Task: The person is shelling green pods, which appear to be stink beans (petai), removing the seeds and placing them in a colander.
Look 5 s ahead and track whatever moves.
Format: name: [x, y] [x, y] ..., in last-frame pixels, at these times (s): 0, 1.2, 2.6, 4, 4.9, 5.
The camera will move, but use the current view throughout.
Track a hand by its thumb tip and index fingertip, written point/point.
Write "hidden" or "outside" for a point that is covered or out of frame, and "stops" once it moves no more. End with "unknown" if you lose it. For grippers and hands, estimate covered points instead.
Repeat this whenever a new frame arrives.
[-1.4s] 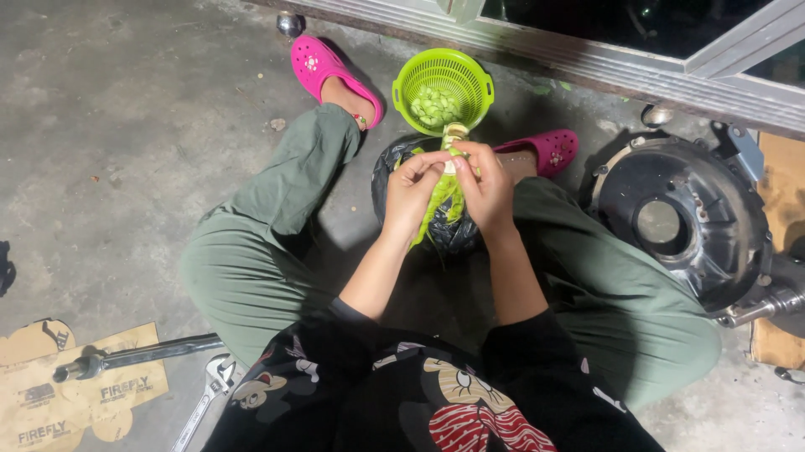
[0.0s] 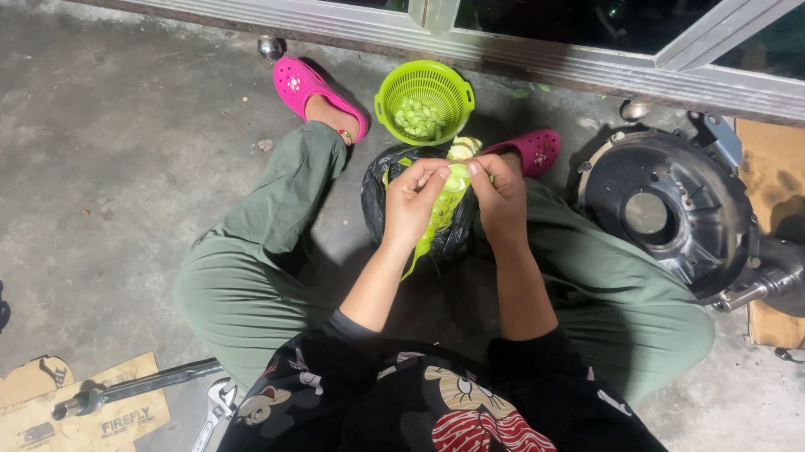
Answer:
long green petai pod: [457, 180] [455, 174] [463, 158] [444, 154] [381, 152] [380, 153]
handful of shelled green beans: hidden hidden hidden hidden [465, 131] [454, 116]
left hand: [446, 172]/[451, 167] [451, 174]/[448, 169] [449, 183]/[450, 175] [440, 174]/[442, 165] [380, 167]/[385, 156] [377, 167]/[381, 158]
right hand: [472, 164]/[464, 168] [472, 163]/[464, 158] [470, 165]/[463, 161] [451, 179]/[456, 163] [500, 102]/[467, 101] [502, 82]/[471, 85]

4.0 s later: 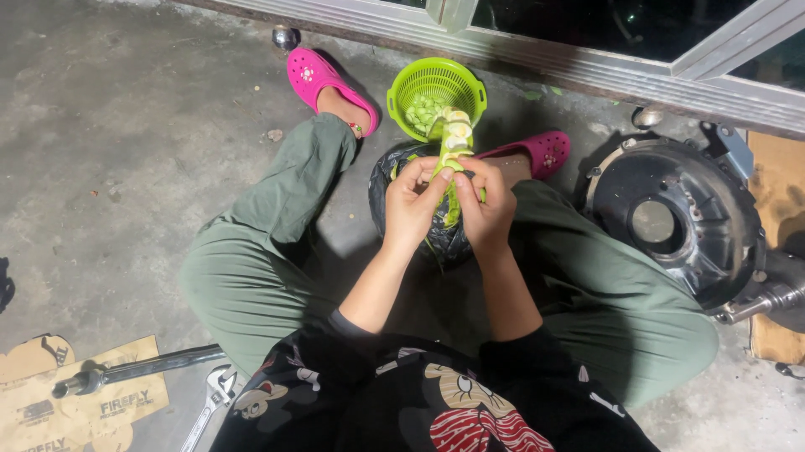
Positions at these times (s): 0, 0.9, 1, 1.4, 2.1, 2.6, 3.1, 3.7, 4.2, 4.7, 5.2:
long green petai pod: [453, 153] [390, 148] [388, 149] [375, 149] [407, 155] [411, 155] [398, 145] [400, 151] [408, 156] [410, 152] [417, 155]
handful of shelled green beans: hidden [473, 131] [462, 115] hidden hidden hidden hidden hidden hidden hidden hidden
left hand: [448, 173]/[450, 164] [388, 163]/[393, 153] [385, 163]/[389, 154] [366, 168]/[377, 156] [395, 164]/[407, 158] [413, 169]/[413, 168] [407, 162]/[394, 163] [419, 168]/[403, 169] [426, 166]/[405, 163] [416, 163]/[404, 167] [418, 164]/[404, 172]
right hand: [459, 178]/[465, 163] [510, 102]/[477, 100] [513, 82]/[481, 85] [476, 89]/[463, 83] [418, 157]/[414, 148] [434, 160]/[424, 161] [416, 175]/[410, 152] [427, 172]/[414, 158] [434, 162]/[418, 154] [431, 173]/[425, 162] [429, 181]/[422, 173]

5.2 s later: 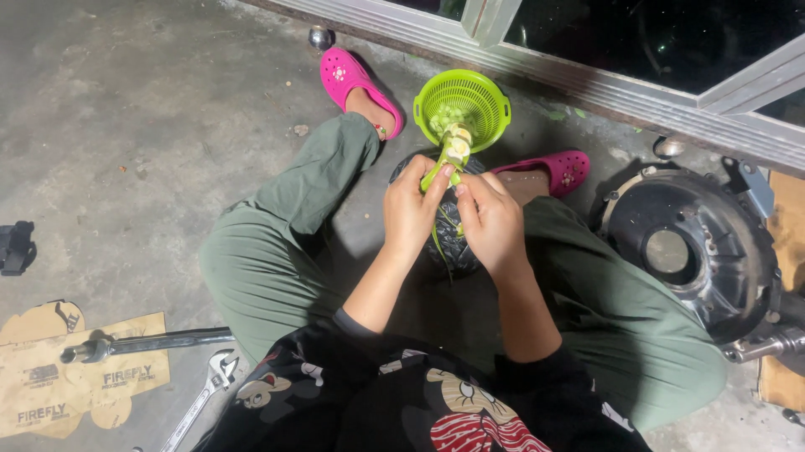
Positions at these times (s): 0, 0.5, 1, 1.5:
long green petai pod: [450, 159] [434, 159] [437, 162] [446, 164]
left hand: [451, 169]/[435, 175] [429, 159]/[434, 170] [429, 173]/[432, 165] [436, 175]/[437, 166]
right hand: [461, 187]/[454, 178] [484, 192]/[472, 179] [445, 183]/[440, 165] [455, 184]/[454, 167]

